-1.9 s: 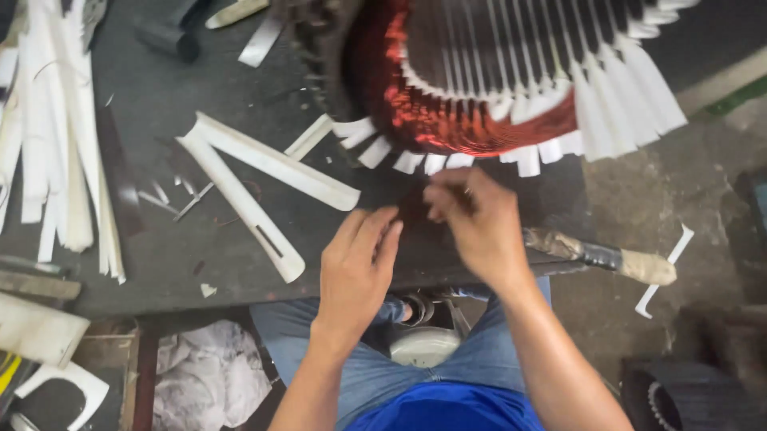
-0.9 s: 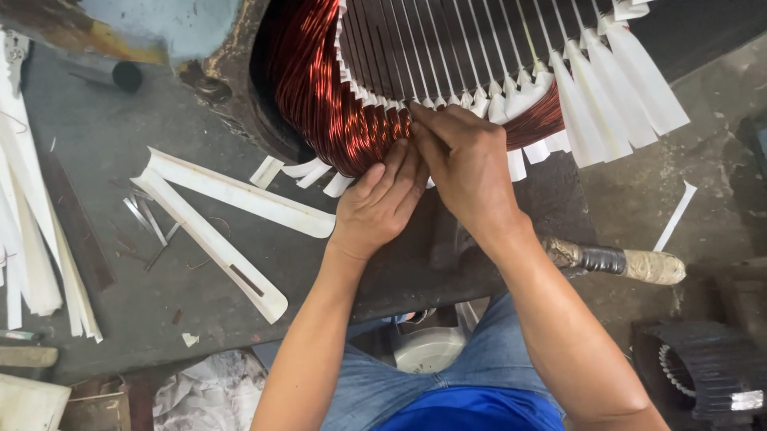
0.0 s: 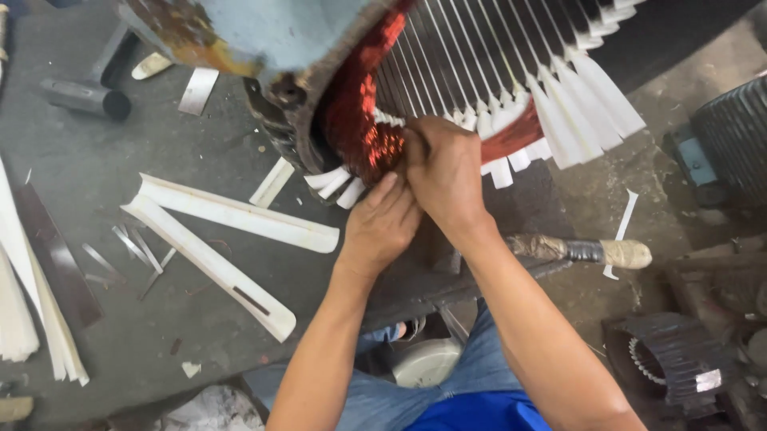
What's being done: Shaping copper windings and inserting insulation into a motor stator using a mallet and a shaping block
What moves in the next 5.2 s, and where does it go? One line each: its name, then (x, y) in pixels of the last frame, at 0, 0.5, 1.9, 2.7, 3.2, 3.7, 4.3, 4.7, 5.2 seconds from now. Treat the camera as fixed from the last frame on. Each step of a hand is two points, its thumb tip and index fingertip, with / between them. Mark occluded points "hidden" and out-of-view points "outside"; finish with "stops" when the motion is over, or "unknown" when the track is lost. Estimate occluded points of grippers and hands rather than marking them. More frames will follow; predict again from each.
thin dark slot wedge: hidden hidden hidden hidden hidden (443, 196) (370, 266) (152, 321) (142, 306)
left hand: (420, 197)/(422, 195) (415, 198)/(428, 185) (421, 199)/(428, 183) (420, 193)/(428, 189) (425, 194)/(429, 191) (412, 250)/(426, 234) (340, 296)/(353, 296) (111, 365)/(129, 359) (105, 338)/(117, 336)
right hand: (409, 131)/(404, 130) (408, 130)/(410, 133) (414, 126)/(416, 127) (410, 124)/(419, 130) (415, 122)/(419, 130) (458, 219)/(452, 181) (392, 270)/(390, 255) (221, 304)/(212, 292) (97, 274)/(96, 261)

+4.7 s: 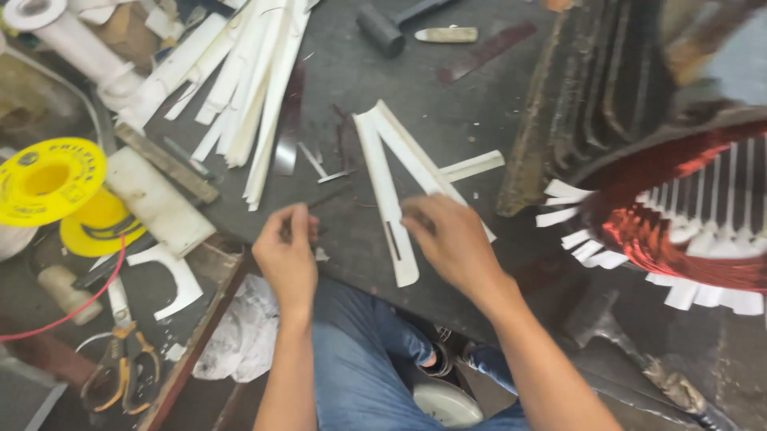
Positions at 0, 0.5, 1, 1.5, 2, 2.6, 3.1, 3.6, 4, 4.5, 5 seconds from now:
thin dark slot wedge: (326, 199) (314, 183) (332, 187) (351, 190) stops
thin dark slot wedge: hidden hidden (338, 121) (363, 150) (540, 271) (715, 250) (675, 200) hidden hidden hidden hidden
left hand: (301, 206)/(308, 211) (302, 186)/(305, 191) (296, 187)/(302, 195) (325, 178)/(332, 173) (514, 280)/(522, 273) (664, 259)/(660, 250) (640, 253)/(653, 233) (626, 250)/(648, 228) (618, 251)/(640, 228) (629, 252)/(643, 238) (637, 252)/(648, 236)
right hand: (404, 220)/(402, 208) (316, 142)/(319, 134) (332, 141)/(339, 126) (375, 162)/(378, 140) (534, 285)/(558, 247) (718, 262)/(712, 239) (677, 216)/(671, 197) (656, 223)/(658, 196) (645, 226)/(657, 196) (666, 217)/(666, 195) (667, 219)/(659, 198)

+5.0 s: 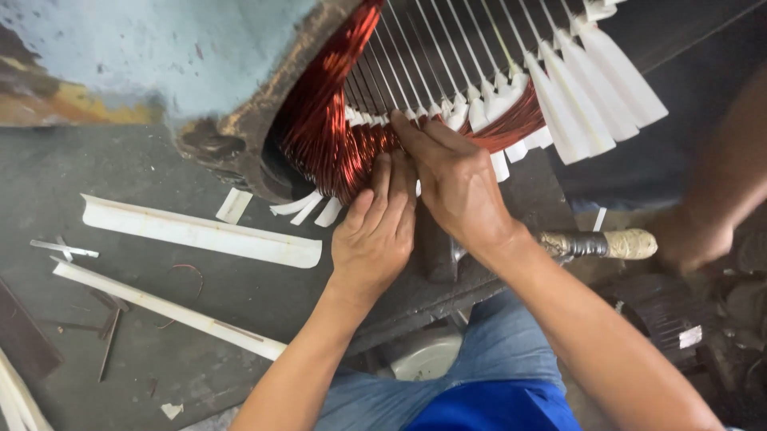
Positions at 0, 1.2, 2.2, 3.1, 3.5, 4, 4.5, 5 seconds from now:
thin dark slot wedge: hidden (412, 128) (413, 128) hidden hidden hidden (390, 121) (399, 139)
left hand: (410, 200)/(412, 168) (405, 192)/(405, 164) (401, 183)/(405, 146) (399, 180)/(414, 138) (390, 232)/(410, 140) (416, 185)/(412, 141) (406, 179)/(408, 137) (419, 212)/(403, 217)
right hand: (411, 144)/(392, 125) (411, 138)/(406, 107) (433, 150)/(409, 139) (413, 158)/(394, 150) (414, 157)/(394, 153) (409, 152)/(396, 147) (406, 138)/(393, 135) (385, 164)/(411, 169)

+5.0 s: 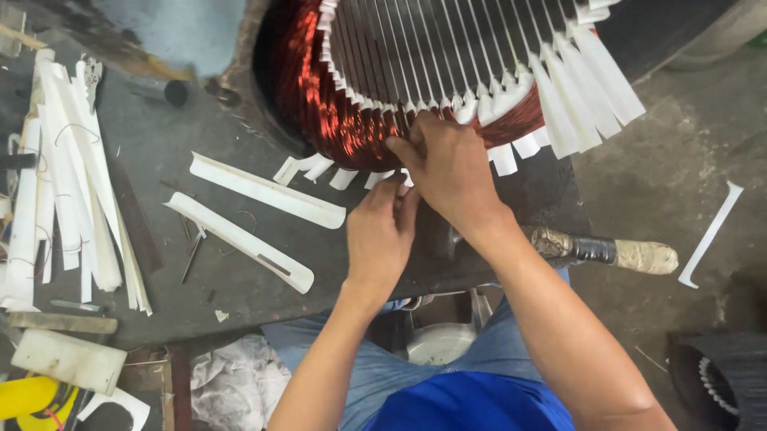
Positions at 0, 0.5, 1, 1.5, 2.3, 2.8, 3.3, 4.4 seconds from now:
black mallet with taped handle: (554, 244) (554, 244) (554, 244) (544, 241) (584, 324) (555, 360) (562, 370) (549, 318)
flat brown shaping block: (387, 236) (387, 236) (387, 236) (387, 236) (428, 222) (430, 215) (430, 214) (429, 202)
left hand: (415, 186)/(405, 190) (407, 171)/(425, 184) (408, 161)/(422, 174) (385, 241)/(368, 223) (446, 235)/(438, 197) (416, 177)/(432, 154) (416, 174)/(427, 154) (415, 159)/(430, 141)
right hand: (392, 142)/(417, 149) (402, 132)/(416, 144) (400, 124)/(411, 134) (472, 237)/(482, 220) (542, 362)/(524, 335) (509, 395)/(494, 369) (519, 415)/(498, 387) (477, 358)/(470, 325)

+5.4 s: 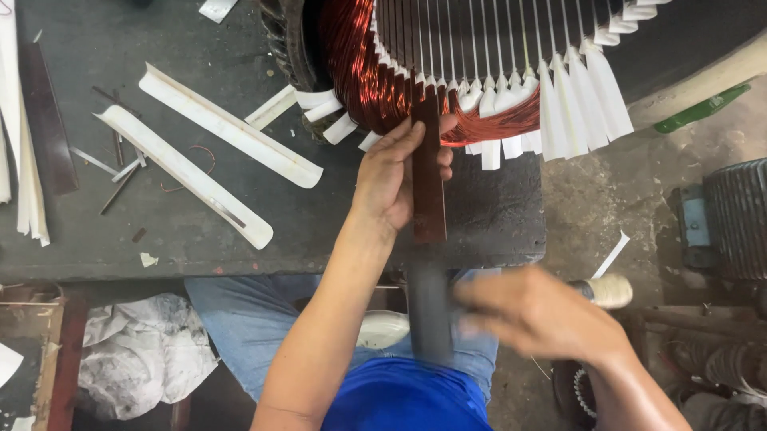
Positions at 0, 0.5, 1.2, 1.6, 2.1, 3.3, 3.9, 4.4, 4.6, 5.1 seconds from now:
black mallet with taped handle: (509, 304) (514, 315) (516, 276) (505, 324) (508, 332) (528, 268) (520, 303) (513, 261) (513, 297) (518, 308)
flat brown shaping block: (428, 171) (424, 167) (422, 157) (424, 157) (427, 157) (428, 148) stops
left hand: (419, 123)/(435, 111) (419, 134)/(435, 136) (419, 122)/(440, 132) (420, 120)/(441, 129) (421, 122)/(443, 129) (421, 110)/(445, 113) stops
right hand: (464, 332)/(451, 296) (459, 350)/(450, 306) (451, 295)/(448, 254) (448, 355)/(433, 318) (449, 369)/(432, 330) (459, 279)/(463, 236) (457, 336)/(444, 295) (456, 286)/(450, 239) (451, 330)/(441, 287) (460, 351)/(442, 309)

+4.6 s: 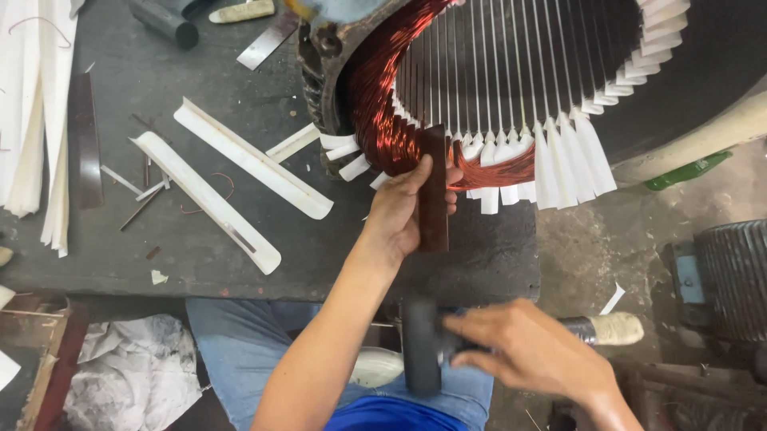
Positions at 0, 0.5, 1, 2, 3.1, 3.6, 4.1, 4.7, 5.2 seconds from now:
black mallet with taped handle: (509, 339) (513, 351) (504, 347) (512, 341) (519, 298) (511, 318) (512, 318) (510, 302) (532, 320)
flat brown shaping block: (433, 188) (434, 190) (433, 186) (436, 184) (437, 179) (437, 178) (436, 177) (437, 174) (434, 204)
left hand: (429, 156)/(452, 165) (431, 157)/(452, 167) (429, 153)/(451, 165) (434, 151)/(453, 166) (431, 146)/(452, 159) (429, 145)/(451, 159) (430, 146)/(451, 158) (430, 144)/(452, 156) (434, 171)/(449, 184)
right hand: (449, 368)/(441, 325) (457, 391)/(441, 347) (455, 388)/(439, 347) (457, 373)/(445, 333) (468, 318)/(463, 275) (460, 349)/(444, 314) (469, 347)/(450, 310) (463, 317)/(450, 279) (487, 345)/(474, 312)

